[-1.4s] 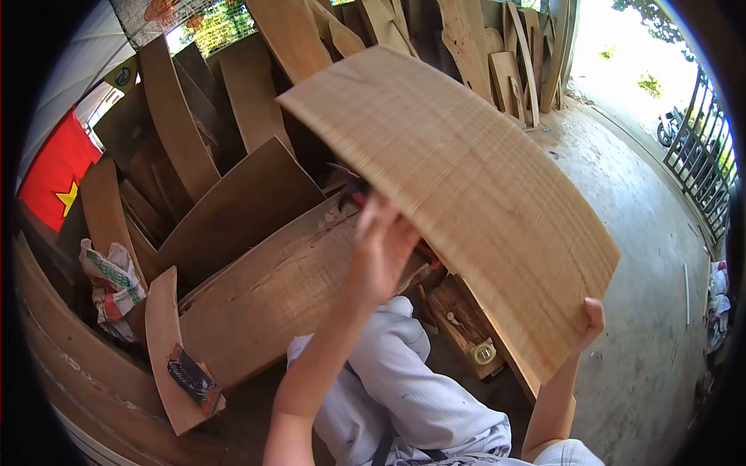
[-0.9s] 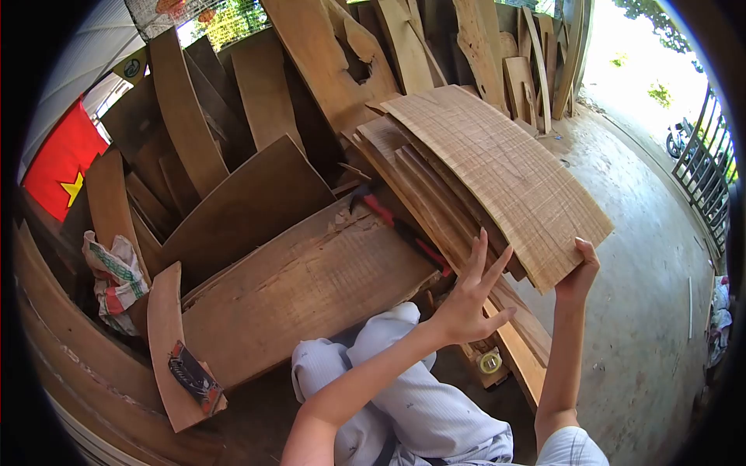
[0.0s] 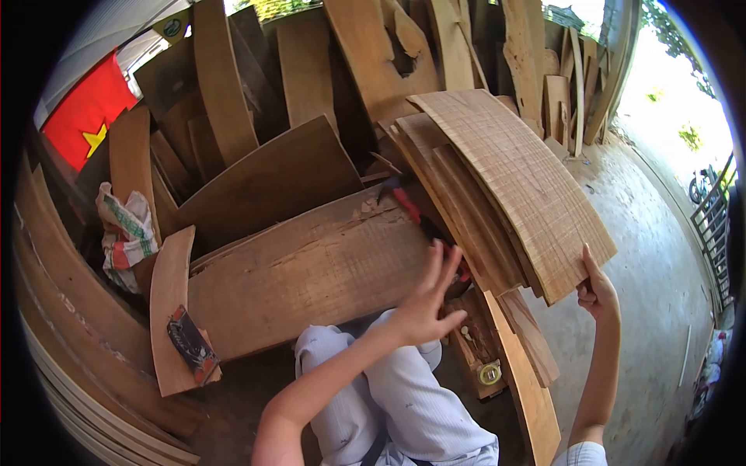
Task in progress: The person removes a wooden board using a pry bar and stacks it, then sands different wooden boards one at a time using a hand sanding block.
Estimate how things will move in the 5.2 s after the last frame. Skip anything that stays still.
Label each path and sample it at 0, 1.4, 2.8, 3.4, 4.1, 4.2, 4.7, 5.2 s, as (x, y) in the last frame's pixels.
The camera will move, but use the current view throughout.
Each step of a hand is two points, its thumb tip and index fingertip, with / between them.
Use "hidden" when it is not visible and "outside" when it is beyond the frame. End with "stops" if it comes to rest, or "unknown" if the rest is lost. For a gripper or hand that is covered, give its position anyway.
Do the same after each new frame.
wide rectangular pale wooden board: (521, 184) (516, 170) stops
black and orange hand sanding block: (192, 345) (189, 340) (264, 271) (276, 265) (287, 264) (293, 263) (303, 266) (320, 259)
notched reddish wooden board: (169, 309) (169, 309) (171, 311) (195, 331) (283, 294) (285, 289) (285, 288) (299, 272)
left hand: (460, 315)/(452, 248) (190, 342)/(191, 346) (200, 369)/(209, 370) (223, 421)/(229, 417) (225, 378)/(229, 384) (219, 367)/(221, 374) (232, 350)/(208, 338) (249, 330)/(223, 321)
right hand: (587, 248)/(581, 273) (567, 295)/(595, 284) (295, 256)/(299, 261) (299, 255)/(303, 259) (303, 256)/(307, 259) (306, 257)/(310, 260) (308, 260)/(312, 259) (329, 241)/(332, 246)

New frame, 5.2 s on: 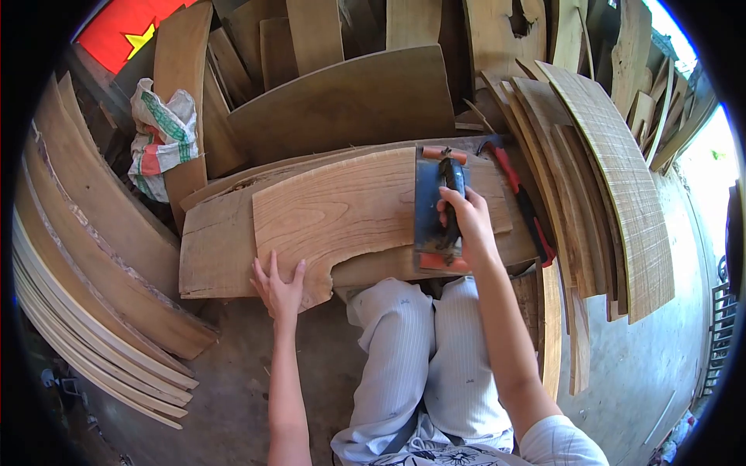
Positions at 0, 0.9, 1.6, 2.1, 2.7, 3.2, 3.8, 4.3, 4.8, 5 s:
black and orange hand sanding block: (443, 210) (393, 194) (471, 179) (391, 185) (361, 192) stops
left hand: (302, 266)/(270, 251) (305, 260)/(273, 247) (289, 261)/(270, 249) (290, 257)/(266, 247) (287, 260)/(266, 249) (262, 311)/(247, 295) (290, 368)/(277, 353) (297, 364)/(275, 346) unknown
right hand: (445, 188)/(444, 195) (381, 173)/(392, 177) (456, 158)/(464, 166) (379, 164)/(391, 167) (379, 211)/(385, 186) (538, 242)/(536, 216) unknown

